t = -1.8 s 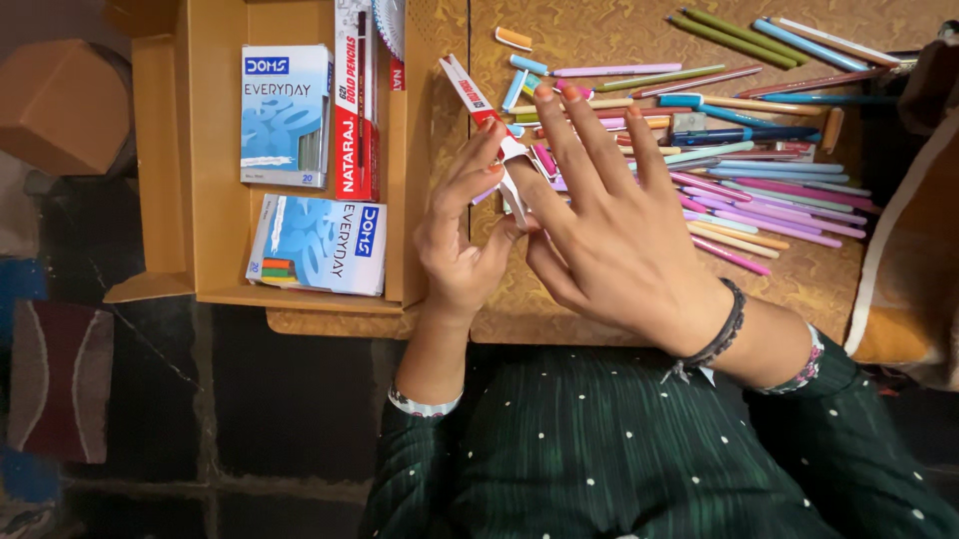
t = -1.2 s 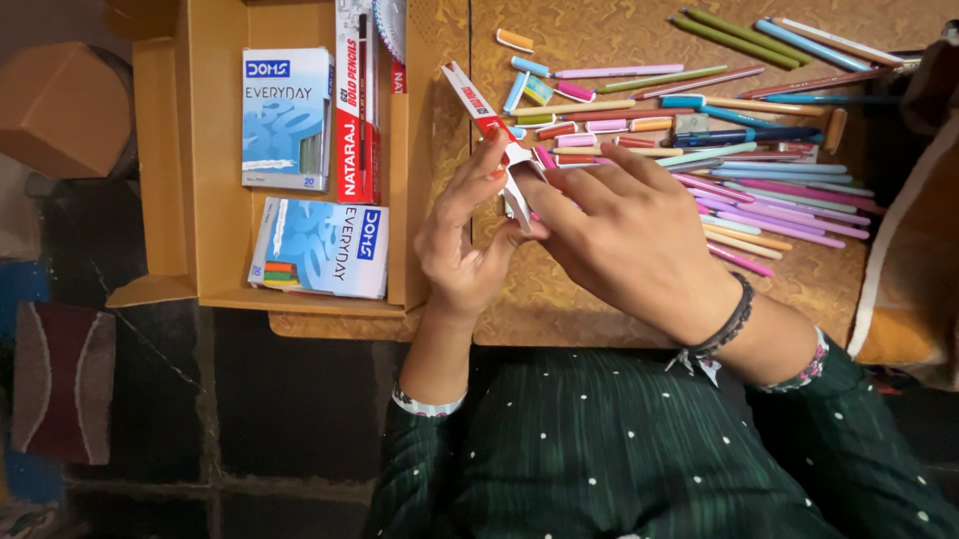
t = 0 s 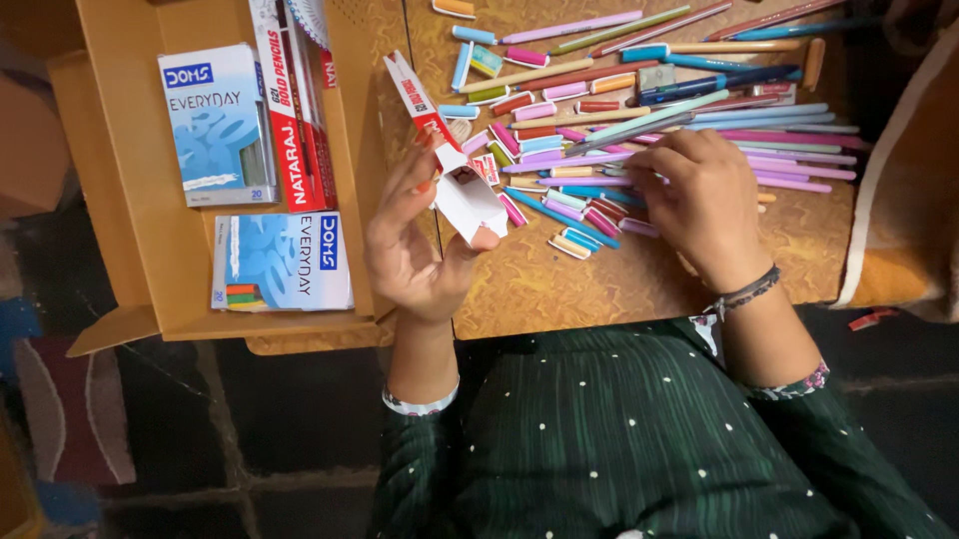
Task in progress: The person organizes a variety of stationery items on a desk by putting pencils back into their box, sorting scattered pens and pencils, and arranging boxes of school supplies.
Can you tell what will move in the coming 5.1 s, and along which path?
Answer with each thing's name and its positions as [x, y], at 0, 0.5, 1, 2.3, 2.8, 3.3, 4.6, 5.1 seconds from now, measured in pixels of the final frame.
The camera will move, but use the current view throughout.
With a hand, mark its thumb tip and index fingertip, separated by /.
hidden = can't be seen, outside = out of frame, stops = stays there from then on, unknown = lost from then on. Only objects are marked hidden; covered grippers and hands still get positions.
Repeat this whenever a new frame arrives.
dark striped pencil: hidden hidden hidden [629, 190] [529, 247] [486, 208] hidden hidden
left hand: [497, 242]/[430, 190] [503, 244]/[437, 195] [502, 245]/[434, 192] [505, 236]/[443, 187] [516, 236]/[449, 186] [510, 238]/[453, 188] [506, 239]/[456, 185] [500, 240]/[448, 188]
right hand: [638, 177]/[634, 166] [613, 163]/[574, 134] [599, 149]/[571, 138] [651, 219]/[710, 212] [566, 334]/[567, 327] [503, 232]/[492, 224] [481, 264]/[488, 174] [460, 272]/[493, 190]

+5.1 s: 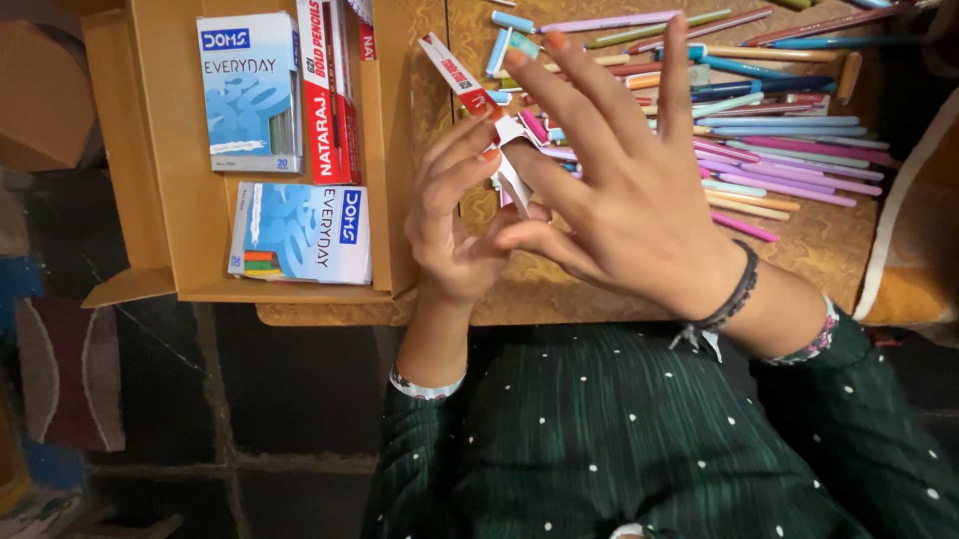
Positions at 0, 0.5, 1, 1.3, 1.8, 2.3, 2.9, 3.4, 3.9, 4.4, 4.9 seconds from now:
red and white Nataraj pencil box: [475, 105] [476, 107] [465, 114] [466, 117] [466, 116] [467, 117] [486, 111] [496, 109] [497, 111] [493, 108] [483, 120]
small blue and red sharpener: hidden [524, 145] [524, 145] [523, 144] [522, 142] [521, 141] [595, 171] [549, 171] [559, 173] hidden hidden
left hand: [535, 211]/[489, 153] [530, 210]/[459, 159] [505, 218]/[422, 171] [508, 230]/[432, 182] [513, 231]/[440, 181] [522, 235]/[452, 186] [552, 228]/[501, 178] [564, 232]/[526, 179] [569, 224]/[535, 181] [555, 226]/[515, 175] [539, 232]/[484, 182]
right hand: [497, 235]/[533, 159] [645, 203]/[646, 185] [563, 221]/[556, 183] [540, 180]/[504, 139] [522, 176]/[507, 127] [517, 174]/[519, 121] [594, 205]/[613, 155] [566, 207]/[549, 169] [564, 203]/[586, 189] [554, 243]/[551, 188] [683, 126]/[673, 106]

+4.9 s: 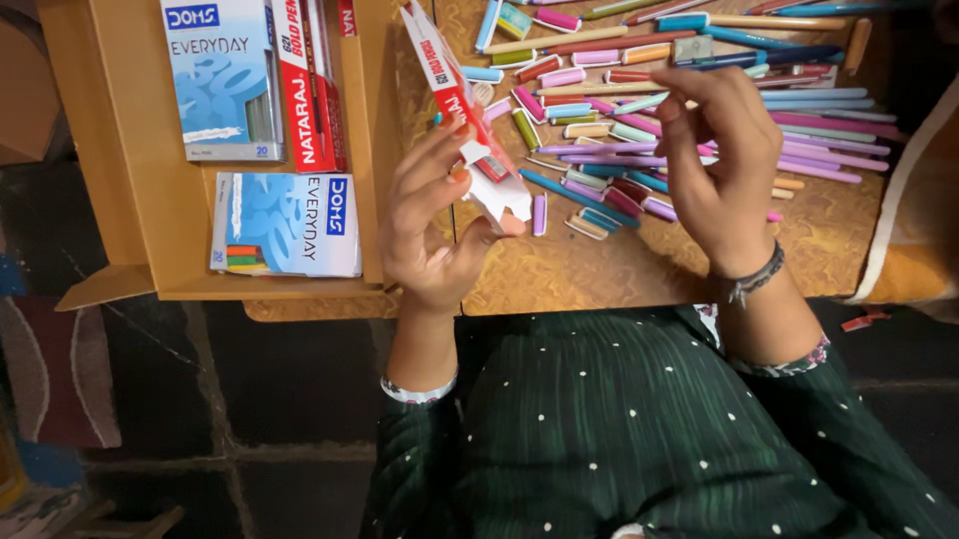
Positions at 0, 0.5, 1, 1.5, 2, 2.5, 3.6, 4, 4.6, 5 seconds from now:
red and white Nataraj pencil box: [457, 108] [452, 99] [454, 98] [457, 94] [463, 92] [468, 87] [460, 95] [459, 97] [448, 103] [445, 99]
white eraser in red sleeve: [812, 75] [812, 75] [812, 75] [812, 75] [812, 75] [812, 75] [791, 79] [654, 135] [511, 182] [495, 175]
left hand: [523, 225]/[461, 175] [502, 219]/[428, 169] [510, 217]/[435, 174] [516, 219]/[446, 171] [519, 219]/[449, 171] [526, 219]/[461, 168] [523, 222]/[457, 174] [527, 209]/[473, 165] [518, 226]/[467, 175] [512, 221]/[457, 174]
right hand: [671, 104]/[661, 84] [632, 190]/[642, 174] [680, 46]/[698, 25] [655, 59]/[686, 24] [766, 69]/[776, 46] [767, 106]/[807, 65] [796, 89]/[831, 79] [664, 163]/[695, 140] [526, 215]/[549, 199] [536, 209]/[509, 198]

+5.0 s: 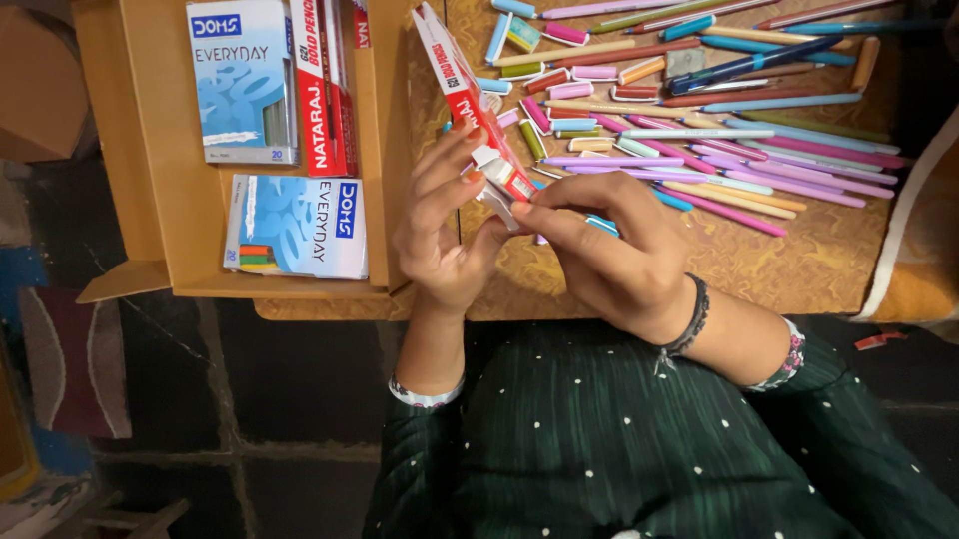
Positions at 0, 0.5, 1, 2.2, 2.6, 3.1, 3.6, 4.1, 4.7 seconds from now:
red and white Nataraj pencil box: [463, 108] [462, 110] [463, 109] [574, 215] [591, 210] [575, 227] [573, 229] [585, 231] [585, 228]
left hand: [523, 226]/[472, 179] [521, 225]/[470, 182] [530, 219]/[470, 179] [462, 249]/[468, 138] [545, 247]/[528, 109] [517, 184]/[526, 135] [533, 172]/[541, 114] [536, 172]/[526, 142] [538, 151]/[530, 130]
right hand: [546, 214]/[521, 202] [523, 213]/[520, 190] [518, 188]/[529, 143] [567, 279]/[595, 174] [584, 266]/[591, 189] [559, 284]/[570, 207] [547, 285]/[589, 188] [535, 267]/[574, 141] [535, 256]/[578, 142]

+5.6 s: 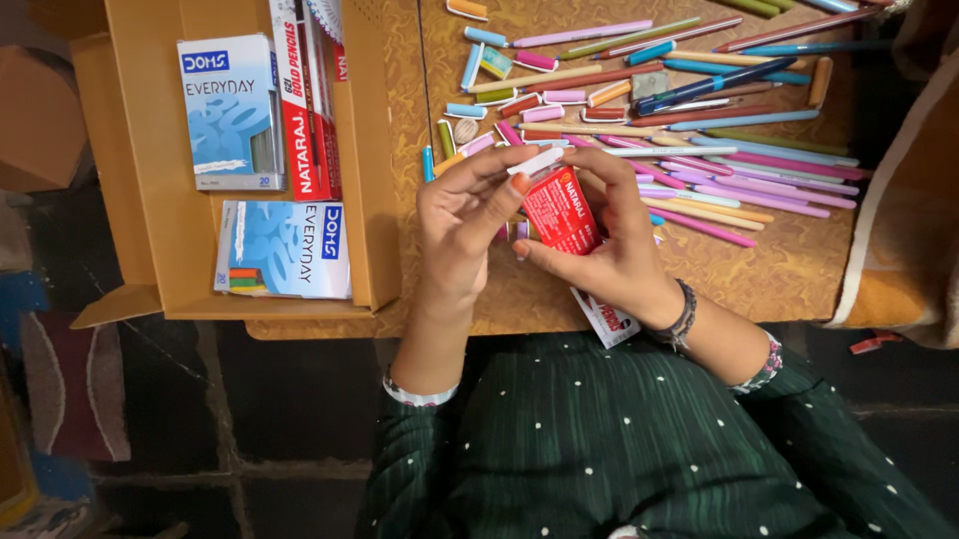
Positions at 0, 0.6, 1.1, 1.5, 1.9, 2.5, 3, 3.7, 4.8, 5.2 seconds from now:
red and white Nataraj pencil box: [574, 240] [571, 244] [573, 243] [572, 245] [572, 246] [575, 247] [584, 246] [594, 248] [591, 255] [593, 258]
left hand: [519, 183]/[528, 152] [513, 185]/[521, 159] [522, 191]/[527, 165] [526, 180]/[526, 162] [534, 173]/[534, 155] [535, 176]/[535, 162] [547, 181]/[552, 173] [577, 207]/[568, 164] [559, 211]/[552, 188] [562, 212]/[552, 190]
right hand: [521, 254]/[567, 158] [520, 257]/[566, 156] [522, 256]/[571, 155] [520, 259]/[566, 164] [519, 260]/[565, 162] [520, 259]/[564, 162] [531, 251]/[581, 153] [552, 238]/[603, 144] [534, 243]/[590, 131] [541, 247]/[601, 147]

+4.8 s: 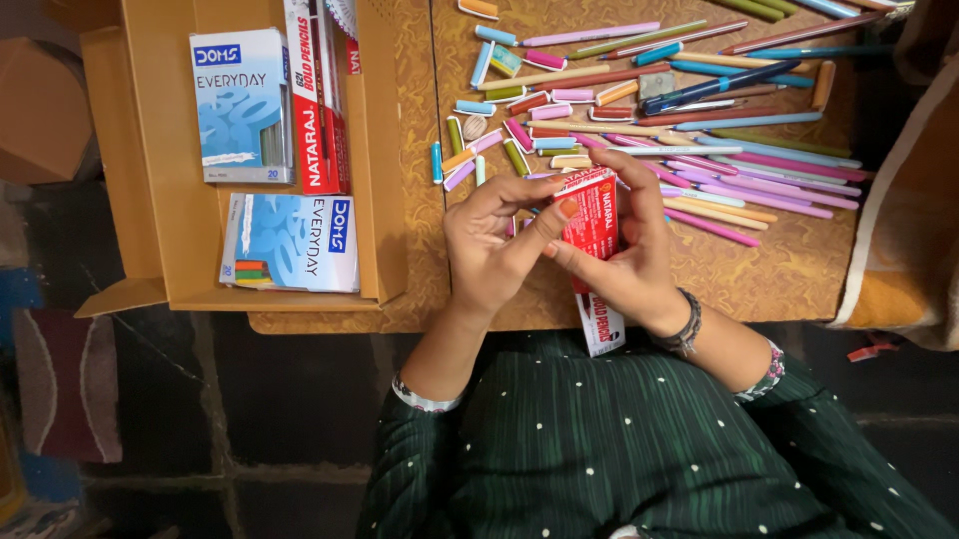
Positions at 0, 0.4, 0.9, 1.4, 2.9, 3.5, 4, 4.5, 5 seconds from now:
red and white Nataraj pencil box: [592, 255] [594, 257] [593, 261] [657, 163] [313, 71] [318, 103] stops
pile of colourful pens and caps: [653, 138] [653, 138] [653, 138] [653, 138] [653, 138] [651, 133] [624, 134] [631, 134] [617, 133]
left hand: [562, 209]/[555, 187] [564, 211]/[556, 188] [569, 208]/[565, 188] [608, 266]/[623, 211] [332, 149]/[303, 108] [539, 175]/[486, 103] [522, 166]/[489, 116] [488, 150]/[443, 101] [492, 147]/[447, 101]
right hand: [537, 240]/[595, 130] [543, 245]/[605, 147] [541, 233]/[600, 154] [677, 116]/[763, 29] [775, 164]/[819, 124] [674, 180]/[702, 113] [631, 177]/[624, 134] outside [678, 24]/[669, 4]

